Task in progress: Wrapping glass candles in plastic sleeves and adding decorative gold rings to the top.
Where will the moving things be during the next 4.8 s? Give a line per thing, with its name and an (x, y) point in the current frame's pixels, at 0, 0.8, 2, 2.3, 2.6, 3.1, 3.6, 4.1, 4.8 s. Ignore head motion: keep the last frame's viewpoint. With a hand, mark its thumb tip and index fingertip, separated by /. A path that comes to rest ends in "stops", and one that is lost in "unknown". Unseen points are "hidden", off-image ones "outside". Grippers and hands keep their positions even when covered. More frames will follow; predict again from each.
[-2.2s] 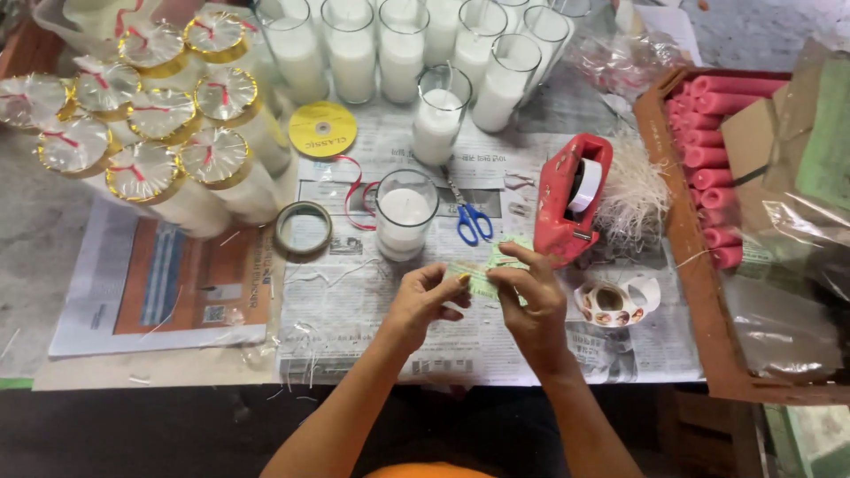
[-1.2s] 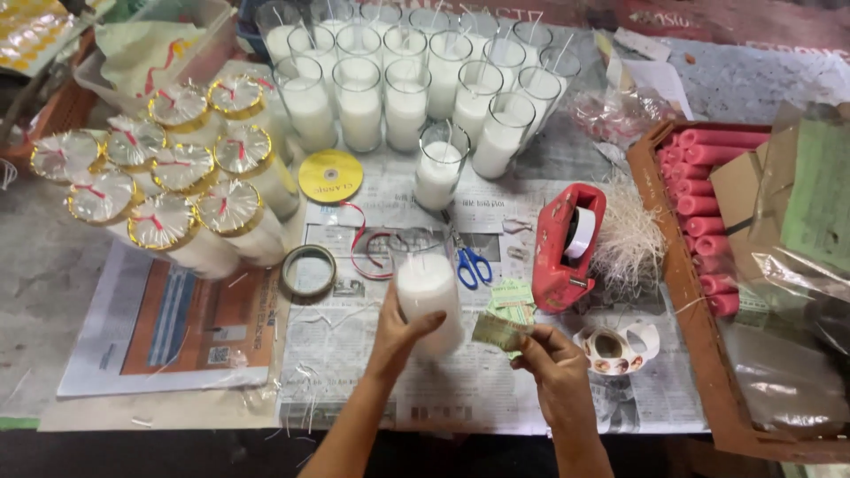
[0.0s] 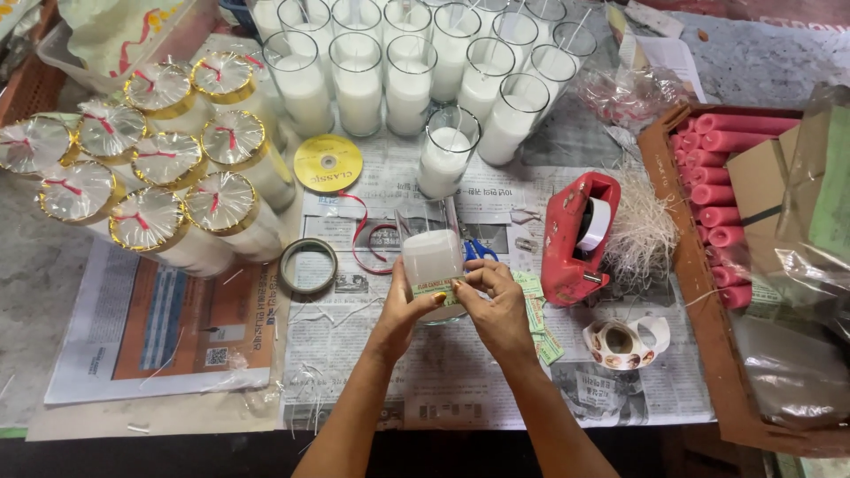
white candle in clear glass: (433, 263) (433, 272) (436, 273) (435, 277) (436, 278) (440, 284) (428, 268) (416, 261) (415, 262)
small green paper label: (436, 292) (437, 297) (441, 301) (442, 303) (439, 306) (434, 312) (446, 293) (436, 280) (441, 281)
left hand: (443, 297)/(420, 251) (446, 304)/(416, 257) (451, 306)/(422, 262) (451, 310)/(418, 256) (451, 314)/(417, 255) (434, 311)/(430, 268) (423, 301)/(419, 266) (414, 293)/(408, 265) (429, 295)/(412, 262)
right hand: (455, 284)/(459, 287) (597, 272)/(596, 273) (523, 310)/(513, 311) (474, 295)/(476, 304) (460, 306)/(471, 309) (484, 317)/(486, 299) (604, 279)/(605, 273) (616, 282)/(610, 278) (563, 311)/(561, 309)

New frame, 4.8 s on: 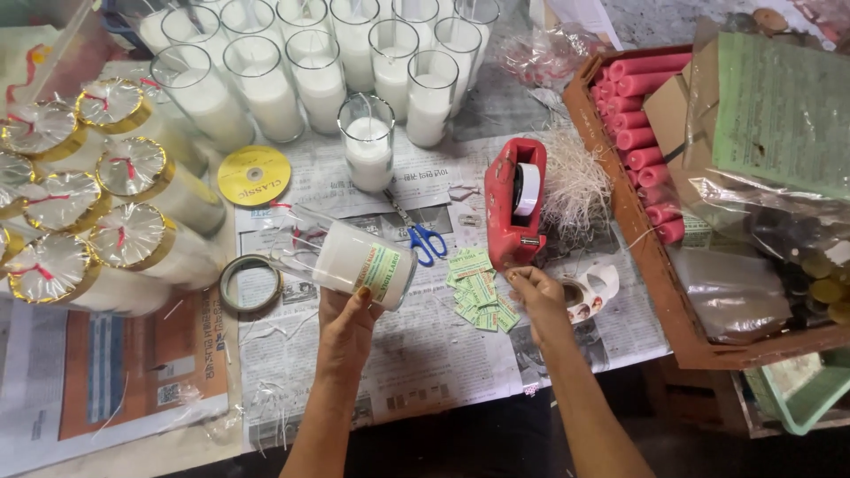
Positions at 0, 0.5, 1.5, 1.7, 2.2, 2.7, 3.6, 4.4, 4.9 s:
white candle in clear glass: (348, 258) (331, 259) (328, 262) (319, 270) (358, 250) stops
roll of round stickers: (584, 292) (584, 292) (584, 292) (584, 292) (584, 292) (584, 292) (603, 277) (602, 282) (596, 275)
left hand: (366, 287)/(348, 258) (383, 289)/(321, 251) (366, 280)/(311, 254) (355, 266)/(314, 253) (377, 280)/(343, 237) (393, 309)/(384, 313) (587, 303)/(589, 302) (595, 299)/(597, 301) (594, 295)/(602, 300)
right hand: (509, 277)/(508, 275) (409, 283)/(400, 302) (365, 301)/(400, 313) (361, 309)/(390, 315) (415, 341)/(418, 339) (624, 311)/(623, 304) (602, 308)/(603, 301) (617, 305)/(618, 300) (618, 302)/(617, 299)

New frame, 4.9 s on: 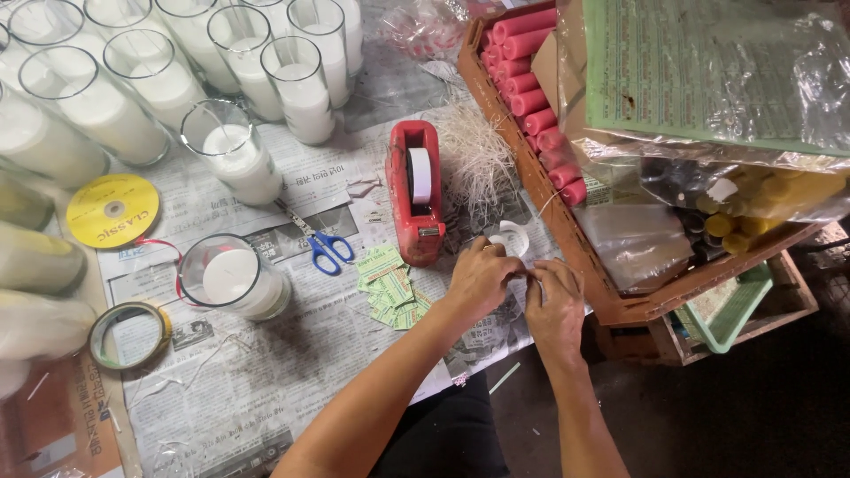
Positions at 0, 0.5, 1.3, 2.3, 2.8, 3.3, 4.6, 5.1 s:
white candle in clear glass: (238, 278) (238, 278) (238, 278) (238, 278) (238, 272) (231, 301) (234, 301) (245, 281)
small round picture sticker: (529, 272) (548, 276) (391, 308) (319, 326) (336, 311) (252, 278) (220, 280) hidden
roll of round stickers: (505, 255) (505, 260) (476, 275) stops
left hand: (511, 274)/(518, 277) (508, 278)/(521, 242) (357, 327)/(353, 327) (262, 350)/(261, 330) (245, 296)/(233, 236) (179, 252)/(241, 257) (202, 274)/(252, 240) (187, 321)/(161, 273)
right hand: (532, 278)/(530, 275) (552, 288)/(546, 279) (398, 303)/(391, 296) (329, 327)/(330, 326) (346, 317)/(347, 318) (262, 273)/(269, 277) (237, 306)/(266, 240) (252, 319)/(278, 241)

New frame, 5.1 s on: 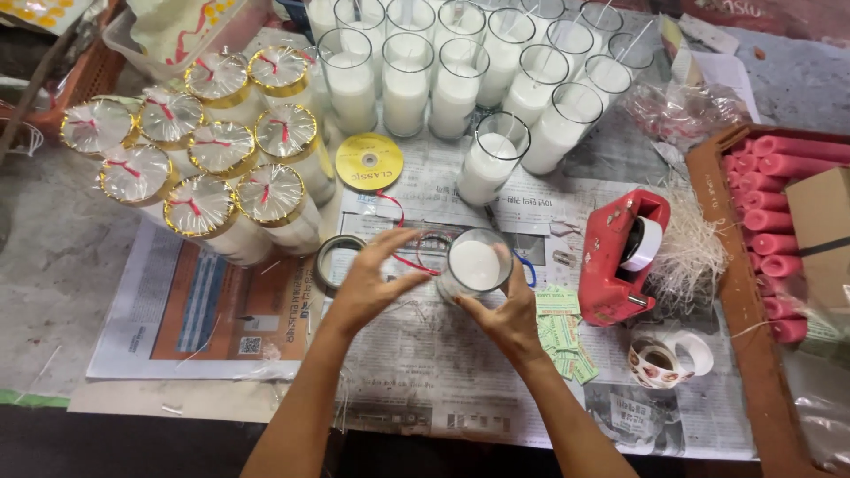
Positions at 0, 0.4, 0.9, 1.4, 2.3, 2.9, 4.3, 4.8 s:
gold tape roll: (341, 264) (345, 263) (376, 296) (415, 323) (415, 327) (418, 328) (420, 328) (410, 330)
left hand: (430, 279)/(422, 231) (355, 293)/(348, 273) (359, 305)/(368, 296) (379, 318)/(394, 313) (413, 322)/(424, 315) (418, 323)/(428, 316) (439, 351)/(436, 343) (433, 347)/(430, 338)
right hand: (457, 299)/(504, 245) (459, 292)/(505, 241) (489, 343)/(488, 318) (458, 319)/(438, 297) (442, 329)/(432, 321) (442, 330)/(434, 322) (459, 326)/(454, 325) (456, 337)/(452, 334)

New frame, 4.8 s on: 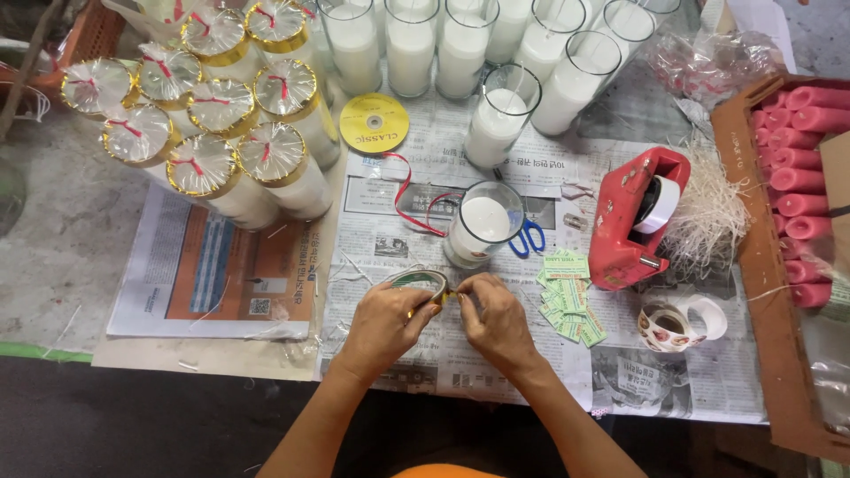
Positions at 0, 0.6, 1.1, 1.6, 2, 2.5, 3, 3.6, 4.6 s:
gold tape roll: (416, 291) (427, 297) (438, 302) (448, 310) (429, 277) (383, 217) (387, 213) (389, 212) (393, 205)
left hand: (438, 307)/(436, 299) (447, 305)/(450, 300) (454, 313)/(459, 306) (463, 329)/(473, 306) (448, 303)/(443, 305) (411, 245)/(393, 248) (413, 239)/(398, 243) (417, 237)/(400, 242) (420, 233)/(405, 235)
right hand: (461, 298)/(458, 295) (460, 305)/(458, 284) (469, 298)/(468, 290) (481, 301)/(478, 296) (500, 273)/(503, 272) (525, 253)/(528, 256) (526, 253)/(531, 253) (526, 253)/(531, 254) (528, 239)/(532, 238)

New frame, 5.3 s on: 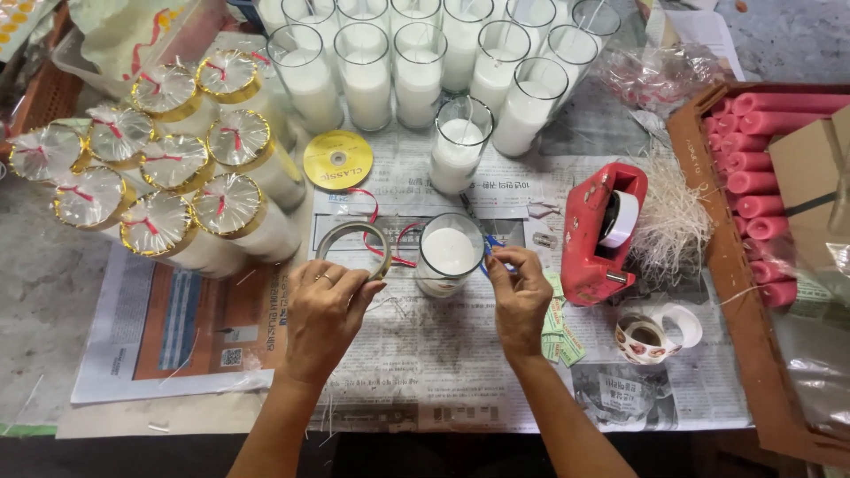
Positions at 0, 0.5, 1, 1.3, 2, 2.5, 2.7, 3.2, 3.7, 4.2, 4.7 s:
gold tape roll: (353, 252) (354, 256) (349, 247) (360, 224) (385, 224) (379, 243) (378, 243) (347, 223) (390, 211) (373, 232) (382, 279)
left hand: (382, 281)/(368, 283) (381, 285)/(369, 286) (380, 272)/(366, 272) (387, 252)/(372, 252) (412, 254)/(398, 249) (419, 265)/(401, 266) (417, 265)/(400, 267) (369, 258)/(355, 254) (406, 240)/(393, 234) (400, 259)/(388, 254) (430, 288)/(410, 295)
right hand: (492, 257)/(496, 257) (489, 276)/(487, 250) (424, 289)/(476, 212) (427, 288)/(469, 218) (449, 297)/(454, 213) (437, 298)/(483, 221) (414, 288)/(485, 233) (421, 291)/(473, 233) (431, 306)/(449, 231) (438, 303)/(473, 223) (431, 304)/(465, 211)

